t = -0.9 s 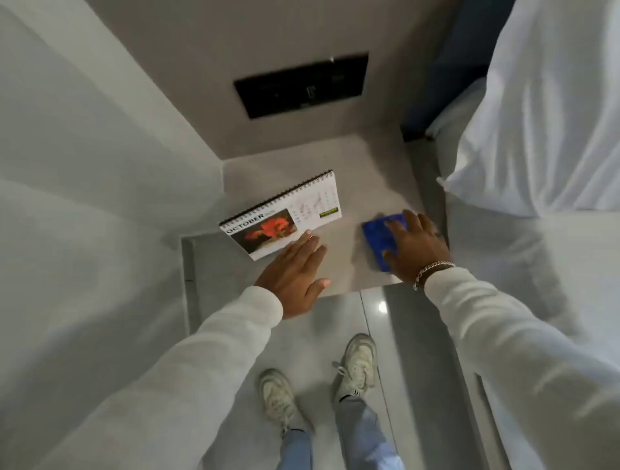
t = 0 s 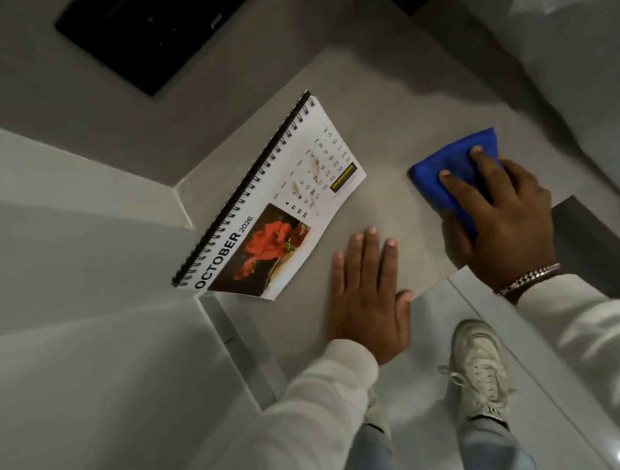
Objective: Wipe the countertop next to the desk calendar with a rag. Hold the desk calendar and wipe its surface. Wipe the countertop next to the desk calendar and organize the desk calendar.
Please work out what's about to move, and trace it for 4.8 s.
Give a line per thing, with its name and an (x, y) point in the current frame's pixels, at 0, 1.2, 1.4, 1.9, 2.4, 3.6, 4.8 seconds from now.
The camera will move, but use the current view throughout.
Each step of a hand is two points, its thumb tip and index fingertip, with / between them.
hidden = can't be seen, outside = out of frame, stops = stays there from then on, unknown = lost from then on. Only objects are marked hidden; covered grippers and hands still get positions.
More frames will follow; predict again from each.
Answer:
blue cloth rag: (459, 179) (330, 246) (328, 235) (296, 239) (300, 231) (376, 106) (500, 110)
left hand: (404, 290)/(386, 241) (291, 217)/(289, 132) (293, 221)/(288, 132) (294, 223)/(288, 133) (292, 222)/(288, 137) (292, 231)/(291, 134) (358, 255)/(328, 189)
right hand: (446, 212)/(453, 171) (294, 261)/(320, 230) (284, 248)/(317, 217) (263, 263)/(298, 231) (268, 259)/(296, 228) (319, 172)/(353, 149) (467, 206)/(438, 168)

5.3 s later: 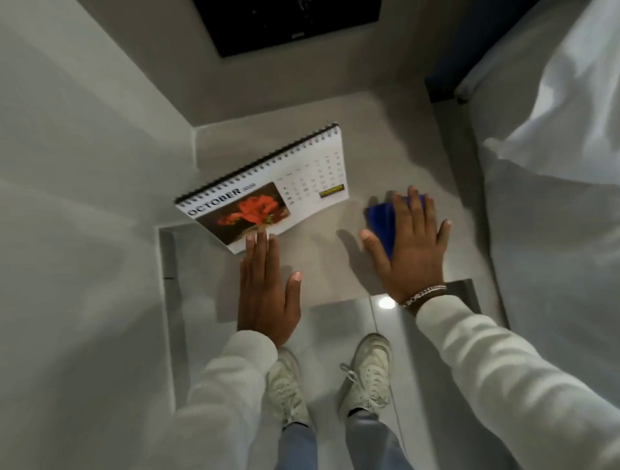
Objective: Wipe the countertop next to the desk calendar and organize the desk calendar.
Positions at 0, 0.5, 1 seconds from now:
blue cloth rag: (395, 225) (324, 201) (324, 201)
spiral-bound desk calendar: (271, 190) (270, 188) (266, 138)
left hand: (294, 271)/(270, 236) (181, 202)/(180, 189) (159, 121)/(179, 123)
right hand: (364, 230)/(396, 196) (337, 178)/(336, 133) (327, 132)/(329, 94)

